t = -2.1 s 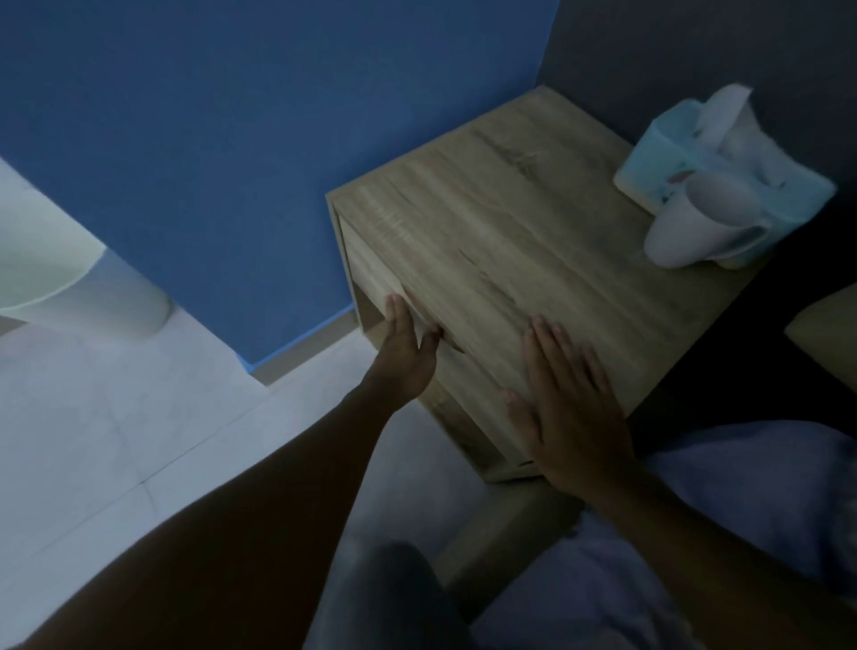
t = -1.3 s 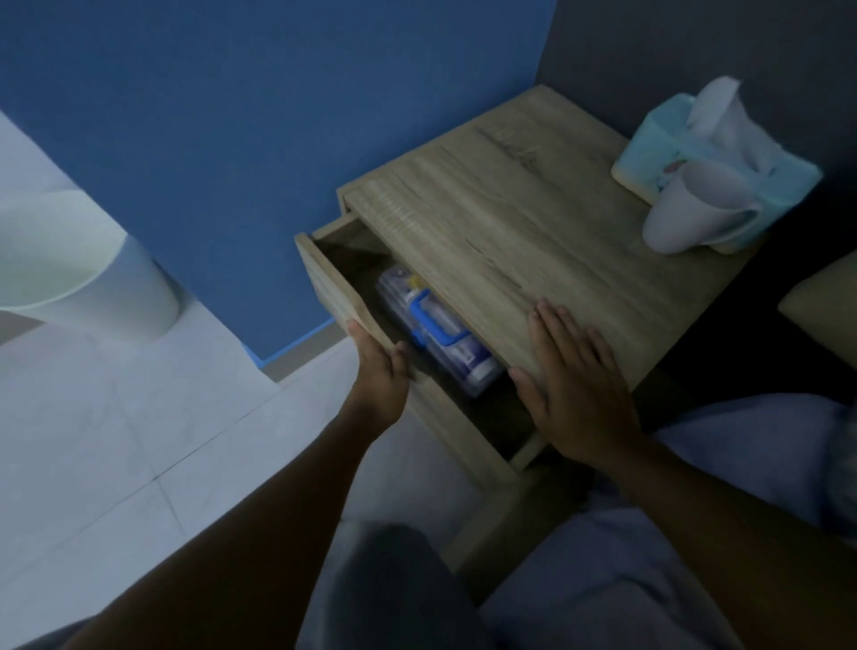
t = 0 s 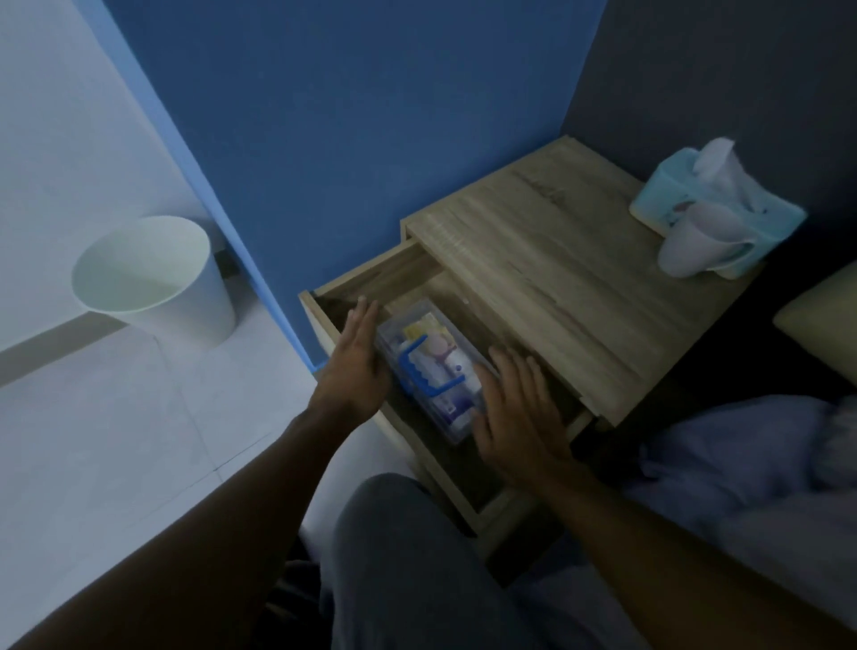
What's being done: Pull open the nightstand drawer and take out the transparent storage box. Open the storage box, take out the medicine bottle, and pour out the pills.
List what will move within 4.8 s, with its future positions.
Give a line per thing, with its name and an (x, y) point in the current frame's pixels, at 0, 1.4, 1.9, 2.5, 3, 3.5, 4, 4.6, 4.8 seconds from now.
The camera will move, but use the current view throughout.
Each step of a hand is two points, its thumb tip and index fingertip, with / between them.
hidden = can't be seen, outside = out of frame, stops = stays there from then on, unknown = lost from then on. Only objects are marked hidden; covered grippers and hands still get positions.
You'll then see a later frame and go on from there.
transparent storage box with blue handle: (434, 370) (495, 250) (508, 228) (505, 216) (500, 218) (513, 213) (510, 218) stops
round pink cap: hidden (502, 189) (502, 189) (502, 189) (502, 189) (502, 189) (502, 189) (496, 185) (510, 168)
left hand: (382, 358)/(373, 296) (419, 189)/(413, 174) (450, 170)/(445, 166) (475, 221)/(471, 242) (462, 268)/(448, 246) (453, 266)/(464, 201) stops
right hand: (472, 407)/(479, 364) (562, 249)/(578, 255) (571, 218)/(590, 225) (517, 261)/(565, 211) (514, 273)/(560, 211) (653, 138)/(650, 128) (606, 212)/(647, 178) (498, 198)/(491, 187) (517, 188)/(512, 177)

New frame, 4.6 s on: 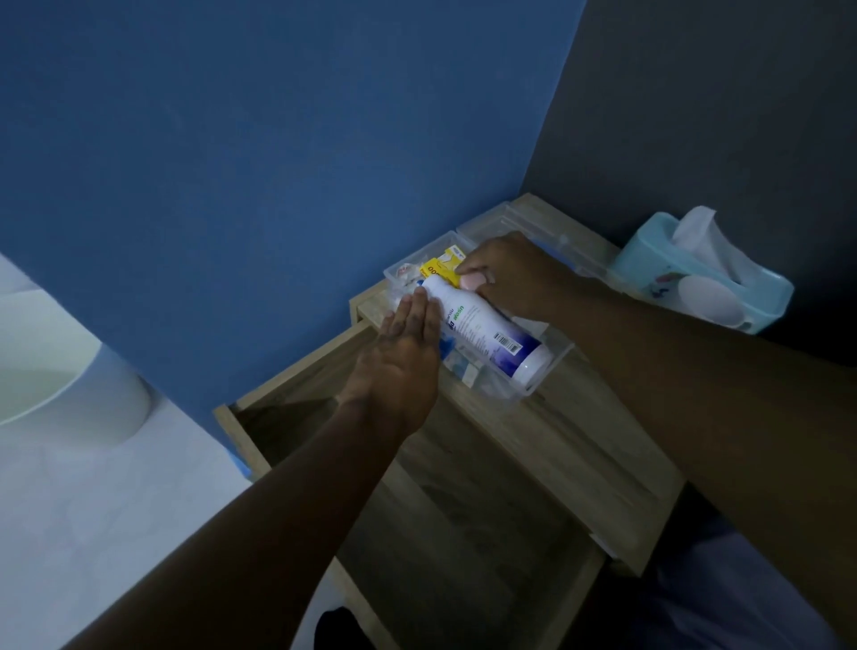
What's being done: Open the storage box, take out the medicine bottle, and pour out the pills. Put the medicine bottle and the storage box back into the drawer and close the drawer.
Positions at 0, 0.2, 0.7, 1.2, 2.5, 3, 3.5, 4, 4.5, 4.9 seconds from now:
small clear pill container: (471, 284) (490, 274) (667, 216) outside (671, 412) (593, 434) stops
round pink cap: (471, 279) (492, 267) (851, 170) hidden outside (672, 474) (650, 474) (643, 470) stops
left hand: (419, 355)/(432, 289) (417, 361)/(431, 289) (642, 192)/(663, 228) outside (661, 420)/(660, 381) (621, 450)/(600, 423) (606, 436)/(594, 400) (597, 483)/(563, 417) stops
right hand: (469, 279)/(458, 264) (493, 273)/(484, 257) (663, 211)/(644, 175) outside (810, 361)/(812, 317) (651, 480)/(652, 471) (639, 491)/(642, 444) (668, 448)/(665, 409) (685, 331)/(740, 274) (670, 338)/(715, 275)

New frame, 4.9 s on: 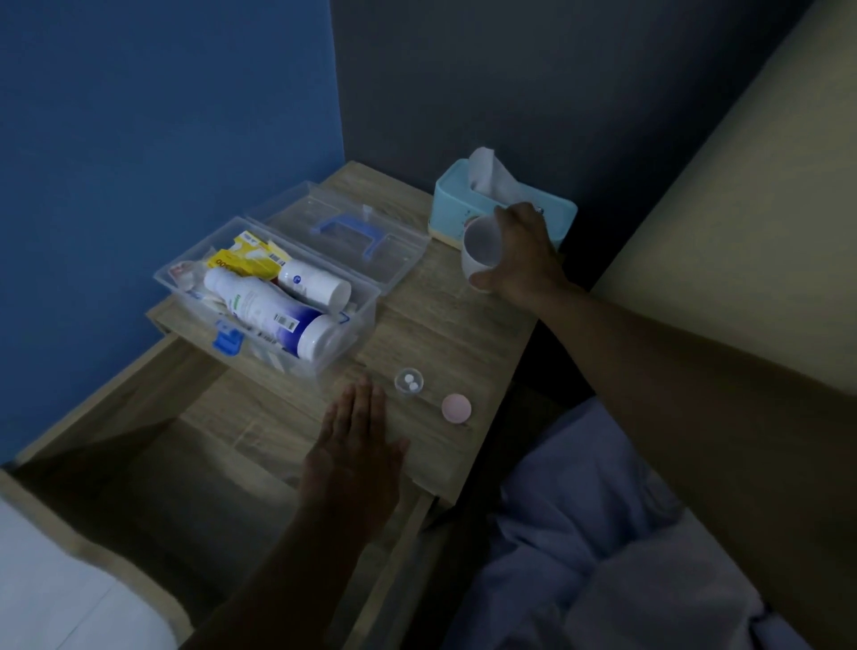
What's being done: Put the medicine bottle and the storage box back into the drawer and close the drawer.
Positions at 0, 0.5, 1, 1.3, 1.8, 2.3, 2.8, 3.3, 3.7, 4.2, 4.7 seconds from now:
transparent storage box with blue handle: (274, 288) (274, 288) (274, 288) (274, 288) (274, 288) (277, 292) (239, 294) (252, 295) stops
white mug: (485, 251) (462, 307) (460, 326) (458, 326) (468, 325) stops
left hand: (407, 435)/(380, 380) (407, 437)/(376, 384) (409, 439)/(378, 380) (368, 445)/(358, 388) (203, 363)/(173, 288) (211, 366)/(196, 284) (169, 369)/(134, 267) (197, 358)/(179, 260) (196, 364)/(176, 260) (207, 344)/(190, 265) (216, 325)/(195, 265)
right hand: (470, 279)/(497, 211) (443, 335)/(467, 265) (441, 358)/(466, 282) (423, 341)/(458, 253) (369, 256)/(402, 243) (421, 190)/(453, 207) (269, 315)/(279, 264) (285, 350)/(279, 309) (285, 348)/(280, 308) (284, 347)/(282, 307) (283, 355)/(280, 307)

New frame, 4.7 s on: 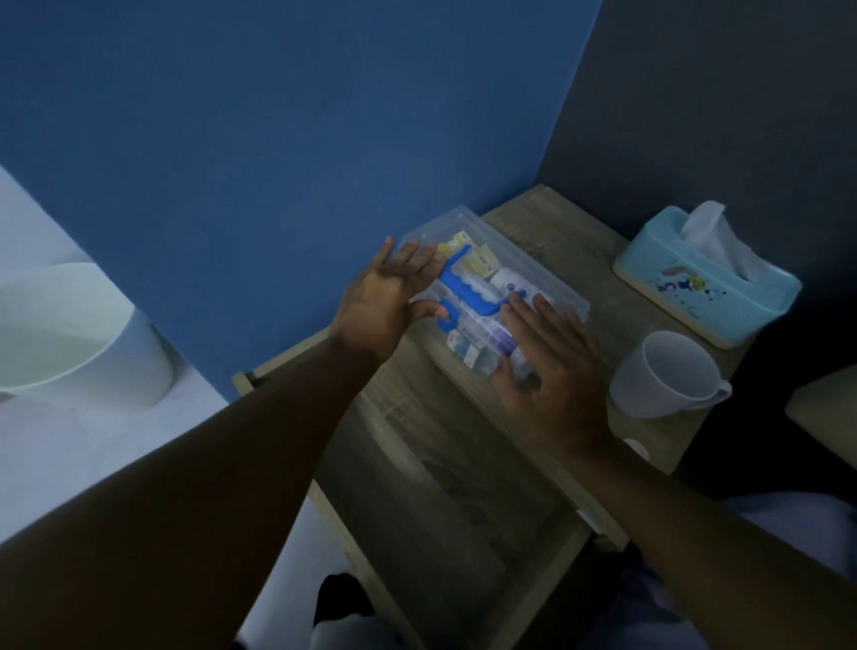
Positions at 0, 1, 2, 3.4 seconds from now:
transparent storage box with blue handle: (485, 292) (459, 323) (417, 459) (438, 440)
left hand: (443, 309)/(436, 252) (391, 251)/(380, 269) (368, 417)/(364, 408) (381, 470)/(324, 413)
right hand: (502, 353)/(510, 309) (508, 327)/(540, 301) (466, 484)/(490, 448) (554, 487)/(536, 441)

